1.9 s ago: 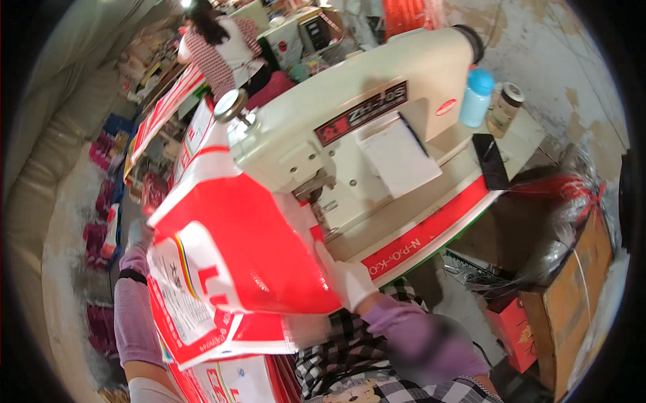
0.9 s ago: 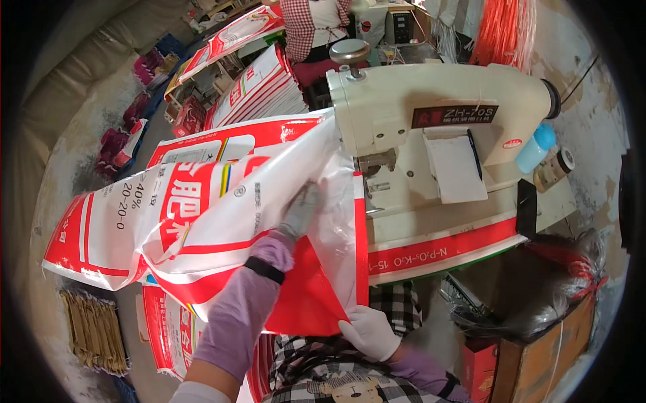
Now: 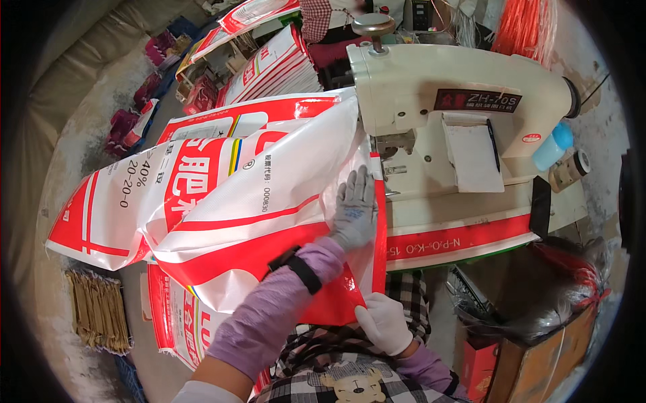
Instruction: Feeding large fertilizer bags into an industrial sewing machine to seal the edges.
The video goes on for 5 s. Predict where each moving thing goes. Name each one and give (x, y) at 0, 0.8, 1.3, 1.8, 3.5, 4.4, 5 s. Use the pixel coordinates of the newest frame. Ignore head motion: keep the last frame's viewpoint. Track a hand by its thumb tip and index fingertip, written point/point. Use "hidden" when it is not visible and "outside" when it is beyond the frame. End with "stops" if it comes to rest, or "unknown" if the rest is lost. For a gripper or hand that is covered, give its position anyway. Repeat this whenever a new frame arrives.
red and white LUXI fertilizer bag: (222, 201) (255, 183) (191, 212) (210, 347) (180, 307) stops
red and white LUXI fertilizer bag: (242, 121) (242, 121) (242, 121) (242, 121) (236, 180) (217, 208) (194, 227)
left hand: (373, 217)/(371, 181) (189, 243)/(190, 238) (173, 309)/(183, 302) outside (288, 244)/(286, 241) (207, 326)/(202, 316) (112, 259)/(117, 251)
right hand: (358, 310)/(360, 317) (335, 283)/(338, 275) (282, 236)/(287, 202) (261, 292)/(254, 277) (289, 258)/(290, 255) (355, 174)/(354, 160) (237, 285)/(224, 272)

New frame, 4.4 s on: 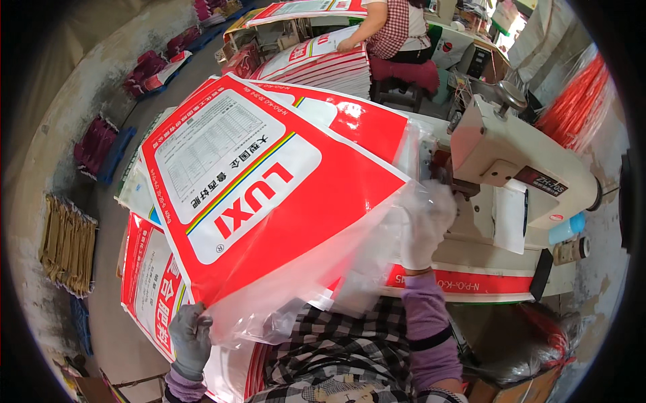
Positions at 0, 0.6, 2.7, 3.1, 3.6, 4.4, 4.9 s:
red and white LUXI fertilizer bag: (257, 191) (211, 202) (347, 217) (357, 192) (373, 167) (340, 178) (358, 171)
left hand: (207, 321)/(205, 310) (101, 211)/(108, 202) (361, 352)/(367, 342) (374, 354)/(373, 334) (401, 311)/(398, 291) (391, 332)/(387, 321) (339, 81)/(328, 78)
right hand: (418, 202)/(424, 189) (270, 288)/(257, 271) (413, 288)/(421, 265) (383, 323)/(412, 287) (413, 235)/(413, 240) (410, 230)/(422, 218) (405, 275)/(419, 258)

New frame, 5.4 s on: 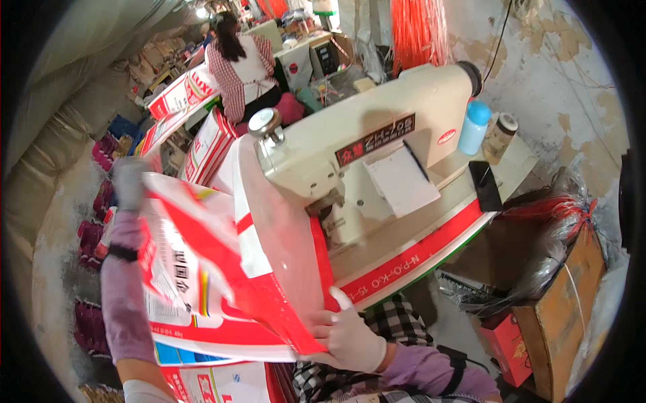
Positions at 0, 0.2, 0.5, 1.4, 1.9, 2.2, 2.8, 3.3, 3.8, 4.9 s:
red and white LUXI fertilizer bag: (227, 252) (202, 263) (231, 261) (230, 285) (220, 261) (198, 245) (174, 391) (195, 381) stops
red and white LUXI fertilizer bag: (212, 327) (212, 327) (212, 327) (212, 327) (212, 327) (212, 327) (212, 327) (212, 327) (198, 282) (196, 277)
left hand: (159, 172)/(166, 168) (88, 302)/(91, 300) (194, 329)/(190, 309) (344, 268)/(334, 245) (201, 356)/(193, 337) (187, 319)/(186, 305) outside outside (299, 300)/(297, 299) (249, 299)/(249, 293)
right hand: (311, 351)/(314, 336) (303, 361)/(304, 346) (316, 363)/(311, 353) (338, 351)/(352, 352) (344, 327)/(347, 321) (298, 286)/(306, 292) (245, 379)/(222, 373) (299, 368)/(294, 360) (322, 283)/(322, 291) (315, 291)/(322, 290)

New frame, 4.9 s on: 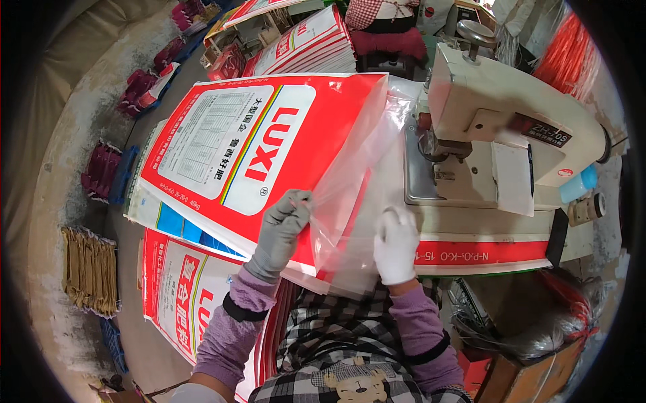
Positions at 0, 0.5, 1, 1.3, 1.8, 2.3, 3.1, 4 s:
red and white LUXI fertilizer bag: (262, 151) (260, 155) (261, 165) (245, 190) (245, 193) (260, 200) (329, 161) (308, 188)
left hand: (300, 206)/(304, 198) (312, 229)/(305, 247) (278, 278)/(271, 272) (210, 322)/(201, 318) (205, 322)/(193, 307) (240, 92)/(246, 86) (403, 198)/(411, 180) (375, 307)/(381, 299)
right hand: (372, 228)/(381, 232) (312, 265)/(307, 259) (299, 262)/(308, 259) (407, 165)/(420, 151) (395, 178)/(401, 177) (367, 290)/(367, 269) (407, 299)/(411, 276) (414, 243)/(411, 219)

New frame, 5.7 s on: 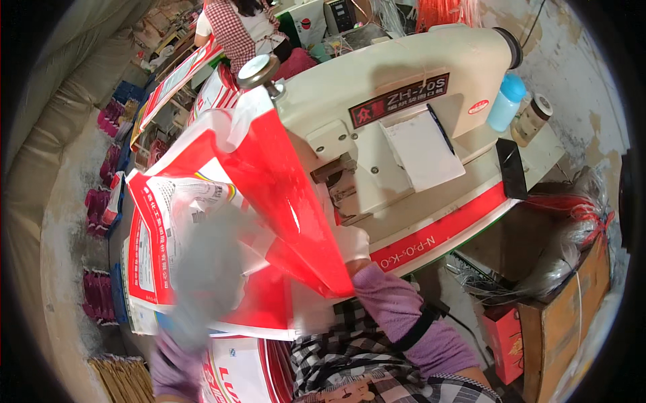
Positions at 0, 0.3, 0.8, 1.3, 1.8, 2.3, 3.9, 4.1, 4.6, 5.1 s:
red and white LUXI fertilizer bag: (252, 201) (206, 207) (192, 275) (188, 289) (200, 292) (211, 265) (189, 389) stops
red and white LUXI fertilizer bag: (151, 272) (151, 272) (151, 272) (151, 272) (151, 272) (151, 272) (151, 272) (175, 266) stops
left hand: (237, 269)/(231, 238) (144, 165)/(145, 157) (139, 331)/(131, 323) (295, 227)/(295, 215) (328, 244)/(321, 219) (216, 355)/(193, 340) (283, 344)/(259, 332) (296, 292)/(288, 281) (274, 295)/(277, 291) (262, 293)/(256, 280)
right hand: (326, 233)/(330, 201) (334, 265)/(323, 238) (309, 327)/(304, 317) (309, 340)/(322, 337) (327, 333)/(340, 333) (354, 292)/(352, 289) (296, 351)/(286, 342) (296, 334)/(298, 329) (277, 292)/(286, 296) (248, 306)/(255, 302)

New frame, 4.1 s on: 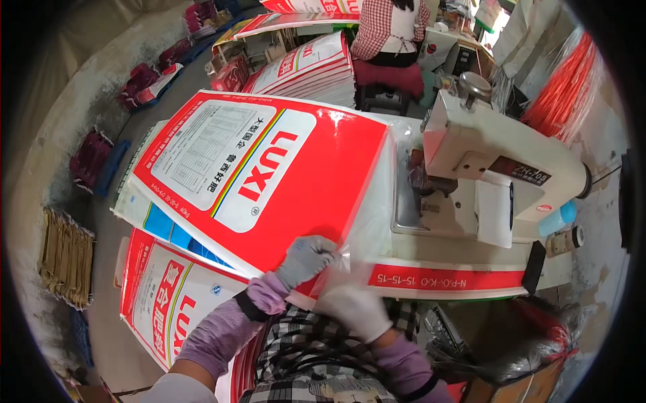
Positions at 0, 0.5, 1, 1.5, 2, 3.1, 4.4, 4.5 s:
red and white LUXI fertilizer bag: (262, 171) (266, 172) (265, 170) (260, 170) (247, 196) (243, 197) (329, 230) (341, 240)
left hand: (339, 266)/(334, 253) (329, 258)/(333, 256) (314, 250)/(311, 234) (305, 256)/(299, 264) (188, 329)/(194, 318) (184, 317)/(180, 303) (382, 166)/(394, 166) (393, 180)/(403, 181)
right hand: (330, 305)/(329, 301) (332, 257)/(333, 265) (301, 254)/(311, 254) (288, 296)/(287, 292) (372, 203)/(373, 199) (374, 223)/(399, 209) (409, 354)/(415, 335) (404, 355)/(407, 340)

